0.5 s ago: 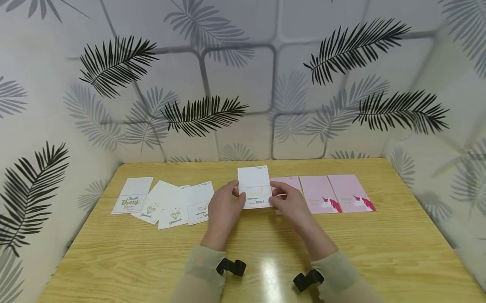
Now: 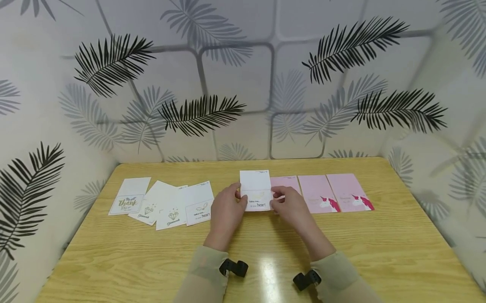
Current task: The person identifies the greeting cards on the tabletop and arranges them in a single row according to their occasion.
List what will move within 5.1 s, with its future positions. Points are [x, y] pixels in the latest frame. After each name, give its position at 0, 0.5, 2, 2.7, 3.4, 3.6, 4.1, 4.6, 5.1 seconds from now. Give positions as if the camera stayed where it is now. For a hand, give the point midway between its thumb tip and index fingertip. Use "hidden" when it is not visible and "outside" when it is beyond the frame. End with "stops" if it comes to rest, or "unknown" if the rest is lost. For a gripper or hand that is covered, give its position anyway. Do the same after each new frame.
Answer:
left hand: [245, 188] [244, 190] [246, 194] [246, 194] [246, 194] [246, 194] [227, 190] [197, 194] [187, 199]
right hand: [272, 193] [271, 195] [267, 202] [265, 204] [265, 203] [265, 203] [260, 195] [240, 193] [222, 195]

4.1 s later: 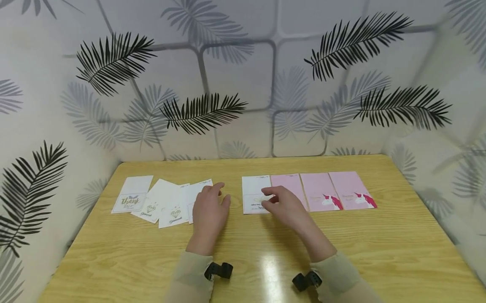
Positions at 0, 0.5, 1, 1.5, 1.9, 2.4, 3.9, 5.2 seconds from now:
white greeting card with heart lettering: [198, 196] [198, 196] [198, 196] [201, 201] [200, 201] [201, 201] [204, 195] [225, 190]
left hand: [229, 188] [199, 192] [190, 197] [191, 202] [192, 204] [193, 203] [192, 196] [215, 191]
right hand: [262, 193] [242, 191] [224, 193] [216, 195] [216, 196] [217, 194] [219, 197] [242, 193]

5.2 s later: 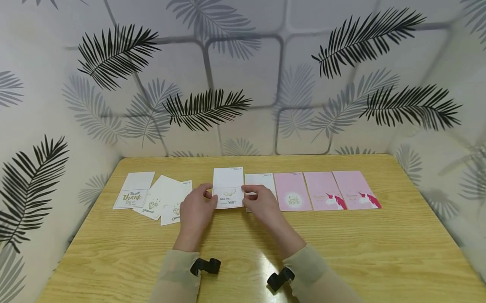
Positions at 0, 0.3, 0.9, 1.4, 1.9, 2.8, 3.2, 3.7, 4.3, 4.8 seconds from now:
left hand: [218, 189] [218, 190] [219, 192] [220, 192] [221, 193] [221, 194] [214, 188] [177, 191] [170, 197] [169, 200]
right hand: [245, 191] [245, 193] [243, 195] [243, 196] [242, 196] [239, 199] [238, 196] [222, 194] [199, 196] [191, 198]

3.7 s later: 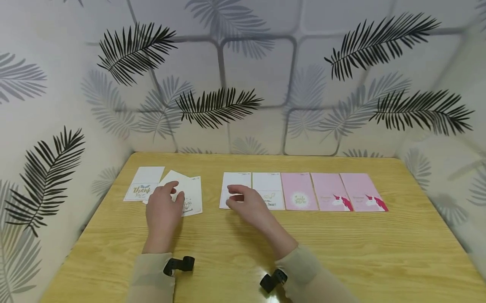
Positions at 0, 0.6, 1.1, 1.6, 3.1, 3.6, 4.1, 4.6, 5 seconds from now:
cream greeting card with gold diamond: [189, 196] [189, 196] [185, 196] [184, 196] [193, 187] [202, 181] [204, 183] [205, 186] [205, 188]
left hand: [186, 186] [178, 191] [177, 195] [176, 197] [181, 188] [191, 182] [195, 184] [197, 187] [198, 189]
right hand: [230, 191] [207, 192] [200, 193] [200, 194] [206, 193] [217, 188] [218, 190] [217, 193] [216, 194]

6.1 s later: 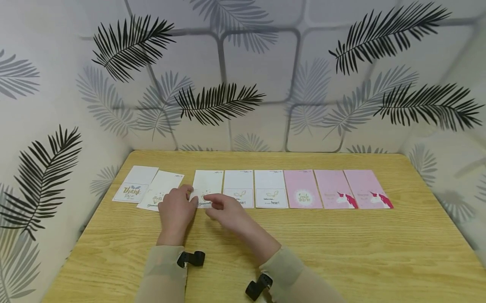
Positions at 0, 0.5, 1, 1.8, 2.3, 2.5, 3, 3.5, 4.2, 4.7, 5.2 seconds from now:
cream greeting card with gold diamond: [159, 190] [159, 190] [159, 190] [159, 190] [161, 191] [160, 191] [161, 192] [164, 192] [162, 193] [161, 185] [164, 181]
left hand: [199, 191] [197, 188] [170, 184] [154, 190] [156, 194] [156, 195] [157, 195] [161, 197] [154, 195] [150, 187] [154, 185]
right hand: [209, 199] [208, 197] [201, 193] [182, 195] [173, 199] [172, 199] [172, 198] [173, 199] [174, 200] [175, 203] [179, 201]

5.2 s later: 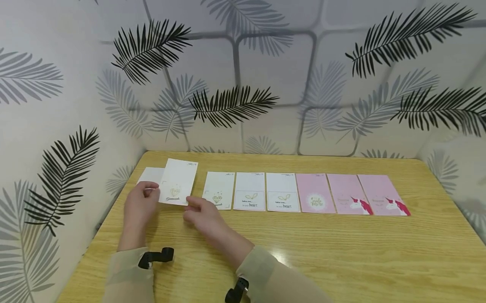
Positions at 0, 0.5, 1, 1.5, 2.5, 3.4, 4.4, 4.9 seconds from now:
cream greeting card with gold diamond: [178, 182] [184, 182] [185, 185] [186, 189] stops
left hand: [167, 185] [176, 187] [177, 189] [178, 191] [180, 193] [176, 190] [142, 185] [147, 190]

